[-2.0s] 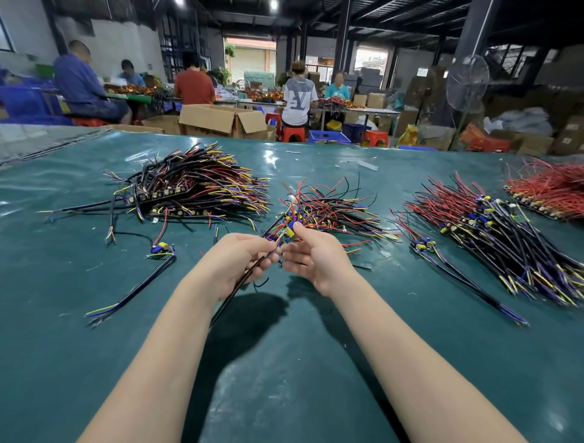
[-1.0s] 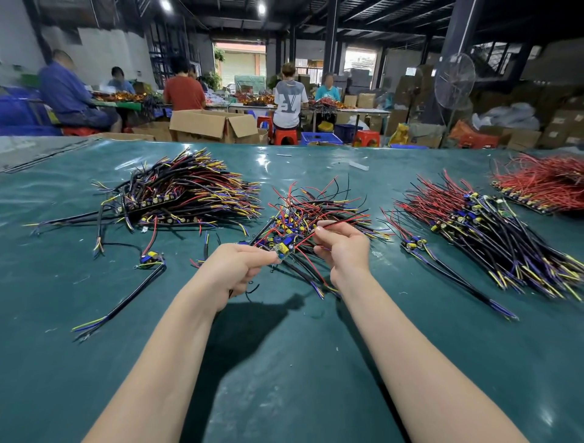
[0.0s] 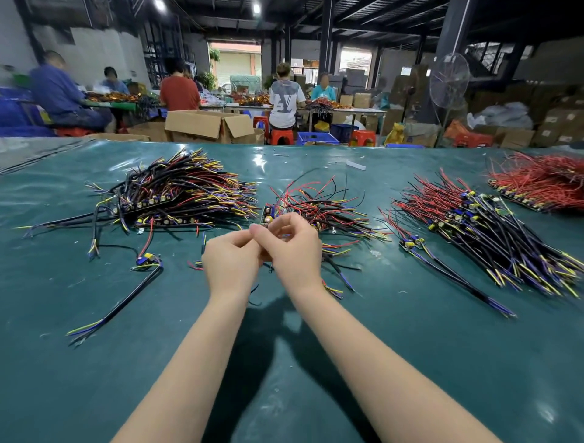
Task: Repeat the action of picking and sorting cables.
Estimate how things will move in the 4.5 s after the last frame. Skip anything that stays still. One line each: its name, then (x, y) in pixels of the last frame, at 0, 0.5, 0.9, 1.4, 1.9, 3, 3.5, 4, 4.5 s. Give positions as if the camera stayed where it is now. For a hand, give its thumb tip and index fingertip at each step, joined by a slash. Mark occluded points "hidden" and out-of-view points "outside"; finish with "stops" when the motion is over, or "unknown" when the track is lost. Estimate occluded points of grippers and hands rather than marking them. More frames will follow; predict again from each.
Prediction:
black and red cable with small circuit board: (266, 245) (315, 193) (412, 190) (415, 240) stops
black and red cable with small circuit board: hidden (225, 276) (225, 276) hidden hidden (270, 258) (270, 272) (286, 262) (274, 257)
left hand: (262, 230)/(273, 237) (309, 241)/(295, 209) (294, 240)/(295, 235) (249, 252)/(254, 233) (214, 256)/(208, 242) (276, 248)/(267, 241) (282, 264)/(266, 260) (256, 280)/(277, 288) (279, 259)/(281, 254)
right hand: (250, 224)/(267, 232) (312, 204)/(320, 206) (417, 193)/(417, 191) (373, 234)/(368, 220) (293, 250)/(286, 252) (283, 257)/(277, 245) (276, 272)/(266, 255) (291, 248)/(296, 248) (279, 249)/(282, 246)

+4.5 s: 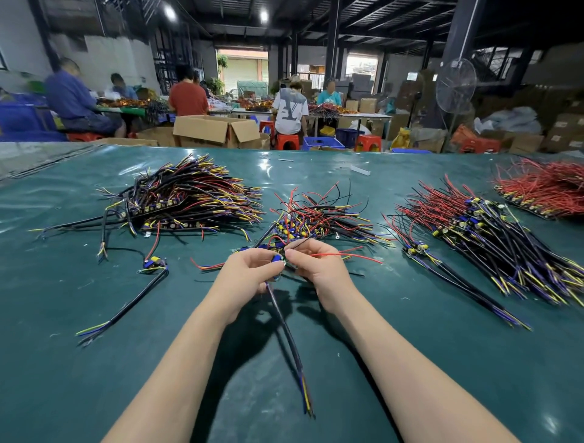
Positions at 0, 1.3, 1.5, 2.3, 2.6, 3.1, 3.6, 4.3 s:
black and red cable with small circuit board: (277, 262) (271, 286) (273, 287) (272, 279) (272, 280) (274, 286) (271, 283) (263, 279)
left hand: (282, 264)/(284, 259) (277, 271)/(283, 274) (283, 270)/(288, 278) (277, 269)/(285, 279) (281, 264)/(294, 265) (282, 277)/(300, 277) (277, 280)/(294, 277) (273, 263)/(279, 270)
right hand: (282, 254)/(285, 252) (284, 253)/(286, 249) (289, 250)/(289, 252) (283, 255)/(280, 250) (291, 247)/(291, 244) (308, 251)/(311, 242) (327, 235)/(329, 233) (322, 228)/(315, 233)

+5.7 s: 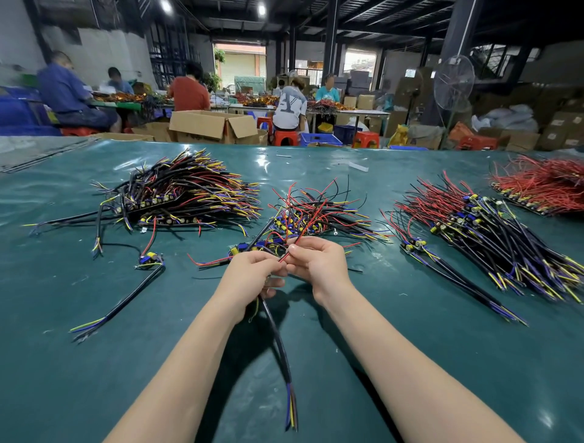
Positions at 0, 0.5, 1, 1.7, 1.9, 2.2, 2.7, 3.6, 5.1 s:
black and red cable with small circuit board: (267, 278) (273, 283) (282, 287) (246, 260) (246, 252) (247, 246) (249, 228) (263, 238) (258, 221)
left hand: (280, 263)/(286, 266) (286, 273)/(283, 274) (297, 278)/(296, 281) (251, 238)/(243, 233) (242, 236)/(235, 234) (242, 232)/(246, 234) (259, 234)/(255, 234) (268, 247)/(264, 247) (273, 240)/(284, 249)
right hand: (287, 248)/(285, 244) (300, 236)/(304, 230) (332, 219)/(336, 218) (249, 265)/(256, 284) (261, 269)/(262, 279) (264, 266)/(266, 265) (263, 252)/(263, 261) (266, 268)/(270, 267) (271, 263)/(270, 263)

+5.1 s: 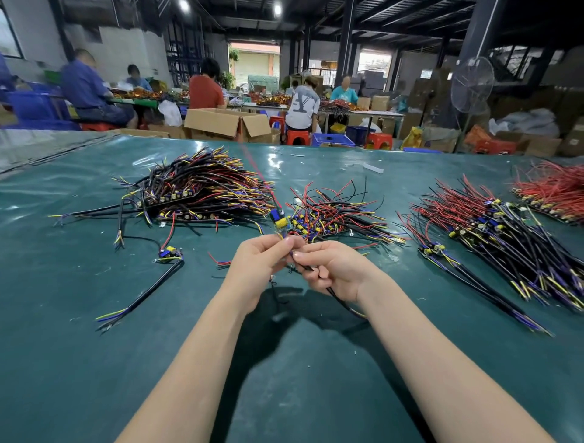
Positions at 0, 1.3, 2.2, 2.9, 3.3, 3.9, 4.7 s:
black and red cable with small circuit board: (278, 219) (207, 234) (182, 227) (167, 235) (183, 235) (300, 245) (304, 255)
left hand: (293, 239)/(305, 248) (223, 226)/(226, 224) (201, 228)/(207, 226) (182, 231)/(189, 230) (197, 227)/(200, 227) (290, 248)/(298, 264) (296, 268)/(298, 279)
right hand: (290, 261)/(290, 262) (258, 269)/(255, 275) (268, 268)/(266, 279) (254, 290)/(260, 296) (240, 302)/(256, 303) (304, 233)/(300, 244) (323, 239)/(324, 234)

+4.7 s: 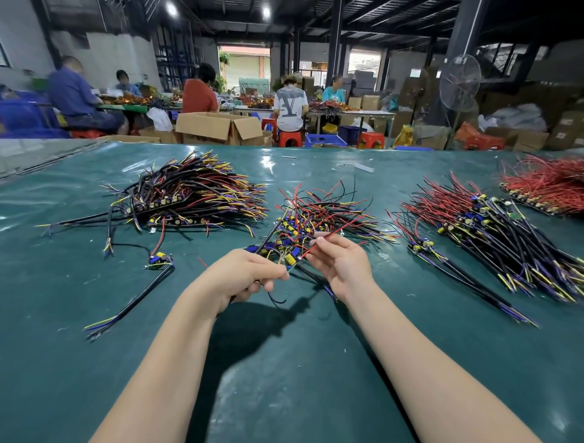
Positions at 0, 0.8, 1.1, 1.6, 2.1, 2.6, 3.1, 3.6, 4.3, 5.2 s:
black and red cable with small circuit board: (293, 257) (292, 240) (296, 249) (293, 250) (298, 255) (305, 241) (297, 239) (308, 228) (337, 226) (365, 228)
left hand: (285, 270)/(287, 281) (288, 255)/(292, 264) (284, 248)/(296, 265) (284, 252)/(285, 258) (289, 262)/(289, 261) (288, 255)/(293, 254) (281, 254)/(290, 248) (292, 253)/(296, 262) (307, 264)/(318, 282) (315, 274)/(326, 290)
right hand: (311, 240)/(312, 235) (341, 218)/(326, 232) (291, 237)/(290, 238) (289, 238)/(290, 240) (291, 241)/(297, 245) (286, 249)/(295, 242) (295, 233)/(292, 241) (284, 241)/(287, 245) (320, 230)/(317, 241) (351, 225)/(347, 233)

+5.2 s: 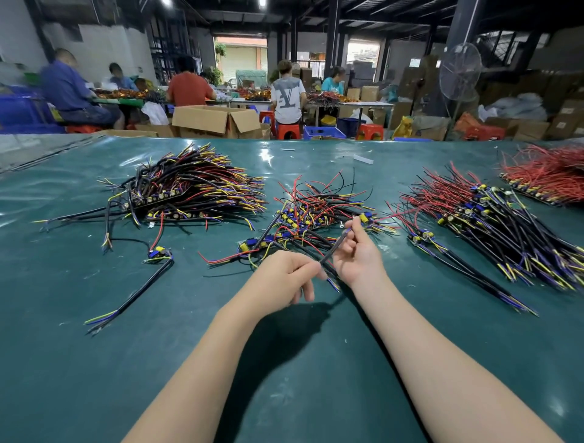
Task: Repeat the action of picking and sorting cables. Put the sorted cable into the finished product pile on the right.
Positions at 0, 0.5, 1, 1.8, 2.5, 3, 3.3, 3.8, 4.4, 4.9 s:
black and red cable with small circuit board: (364, 218) (378, 211) (380, 214) (308, 224) (267, 246) (273, 267) (268, 280) (315, 225) (407, 206) (412, 236)
left hand: (315, 265)/(326, 281) (299, 254)/(309, 263) (308, 263)/(308, 287) (277, 229)/(293, 247) (197, 220)/(197, 226) (197, 234)/(209, 237) (195, 235)/(210, 237) (168, 240)/(175, 238) (186, 236)/(193, 235) (196, 237)/(197, 237)
right hand: (350, 216)/(347, 224) (362, 210)/(357, 218) (361, 213)/(358, 219) (304, 227)/(316, 241) (291, 253)/(294, 261) (282, 259)/(277, 251) (269, 273)/(267, 270) (324, 224)/(318, 218) (428, 207)/(419, 204) (428, 236)/(421, 232)

